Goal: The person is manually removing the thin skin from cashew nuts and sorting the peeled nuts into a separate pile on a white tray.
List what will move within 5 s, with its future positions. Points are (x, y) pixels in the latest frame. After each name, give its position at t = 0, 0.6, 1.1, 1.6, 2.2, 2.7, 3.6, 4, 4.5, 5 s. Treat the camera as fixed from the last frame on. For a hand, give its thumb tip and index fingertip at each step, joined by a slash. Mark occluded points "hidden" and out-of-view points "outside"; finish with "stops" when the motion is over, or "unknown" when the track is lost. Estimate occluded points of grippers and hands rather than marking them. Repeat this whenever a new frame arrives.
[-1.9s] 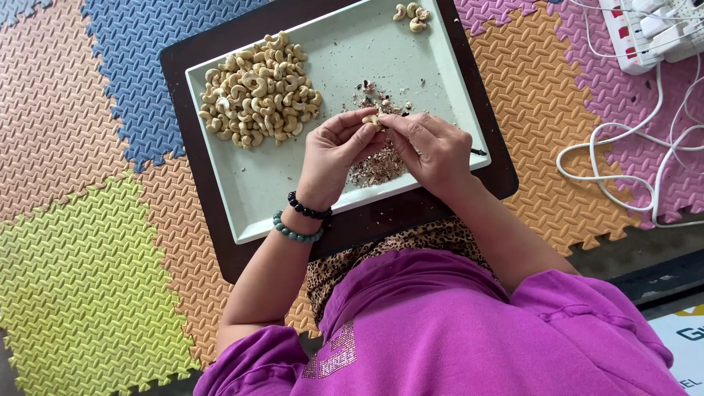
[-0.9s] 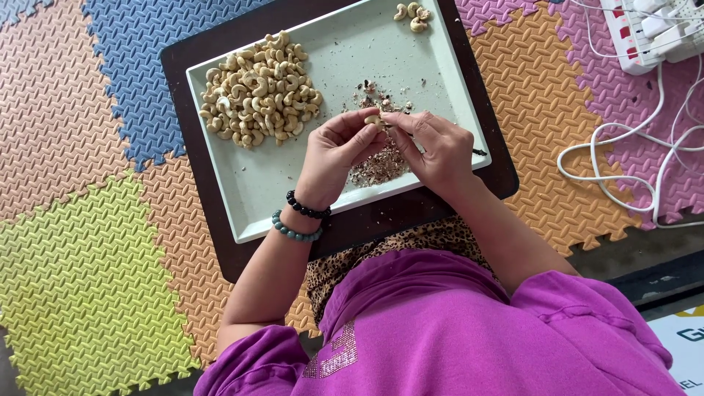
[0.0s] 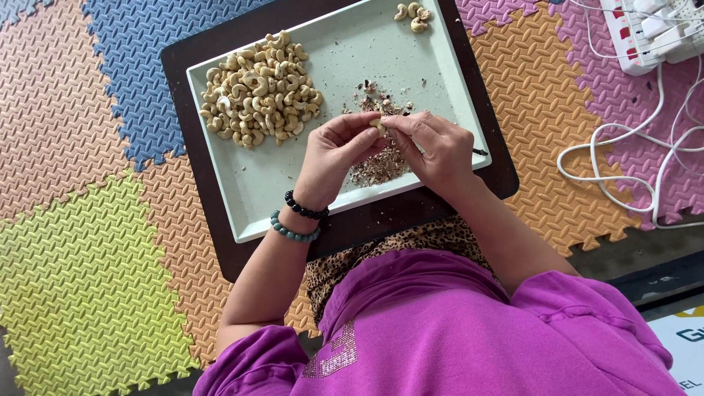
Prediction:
cashew nut: (400, 12) (400, 12) (400, 12) (400, 12) (400, 12) (391, 49) (374, 113) (378, 115) (378, 117) (378, 124)
left hand: (374, 130)/(374, 115) (372, 131)/(375, 113) (369, 128)/(374, 110) (365, 125)/(368, 111) (322, 93)/(320, 84) (394, 18)/outside (367, 124)/(366, 108) (369, 125)/(367, 103) (374, 129)/(372, 103) (374, 130)/(374, 110)
right hand: (393, 131)/(387, 122) (391, 127)/(386, 121) (393, 130)/(387, 121) (393, 132)/(386, 121) (395, 128)/(387, 120) (394, 129)/(387, 119) (392, 123)/(387, 108) (389, 123)/(382, 110) (385, 125)/(385, 106) (390, 127)/(382, 115)

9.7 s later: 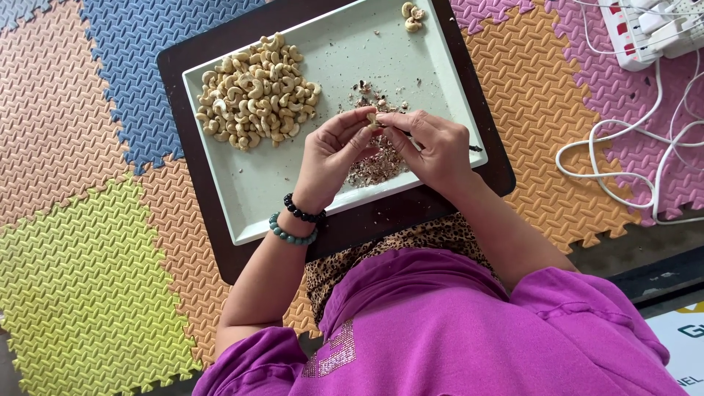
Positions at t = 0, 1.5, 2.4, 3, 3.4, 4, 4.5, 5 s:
left hand: (369, 128)/(370, 108) (368, 130)/(372, 111) (368, 132)/(367, 110) (377, 144)/(372, 118) (369, 134)/(368, 114) stops

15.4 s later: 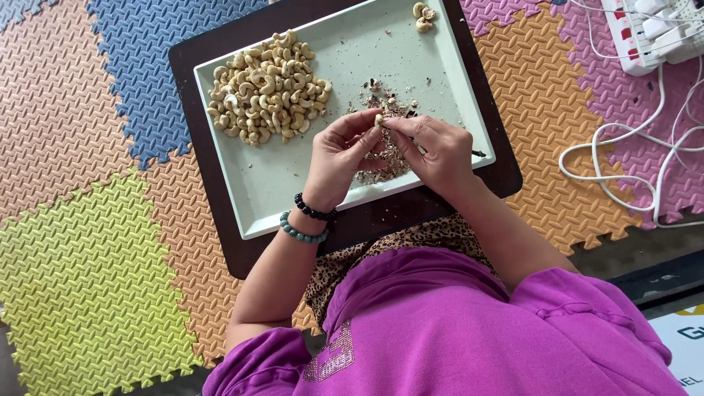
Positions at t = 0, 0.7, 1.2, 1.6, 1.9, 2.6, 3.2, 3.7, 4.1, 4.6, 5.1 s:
small black-handled peeling knife: (432, 140) (432, 140) (434, 137) (435, 138) (435, 140) (431, 140) (441, 141) (422, 151) (427, 135) stops
cashew nut: (424, 24) (424, 24) (424, 24) (424, 24) (424, 24) (426, 17) (405, 91) (386, 103) (371, 113) (373, 120) (374, 125)
left hand: (377, 128)/(376, 112) (377, 130)/(375, 114) (379, 130)/(374, 117) (381, 129)/(373, 118) (324, 105)/(325, 97) (417, 34)/(421, 19) (377, 73)/(386, 63) (393, 89)/(397, 74) (372, 128)/(368, 99) (376, 129)/(372, 103) (379, 134)/(374, 111)
right hand: (394, 131)/(390, 124) (393, 132)/(388, 127) (400, 123)/(392, 115) (397, 126)/(391, 115) (396, 128)/(389, 120) (389, 139)/(383, 125) (402, 127)/(400, 119) (381, 155)/(371, 144) (389, 128)/(382, 114) stops

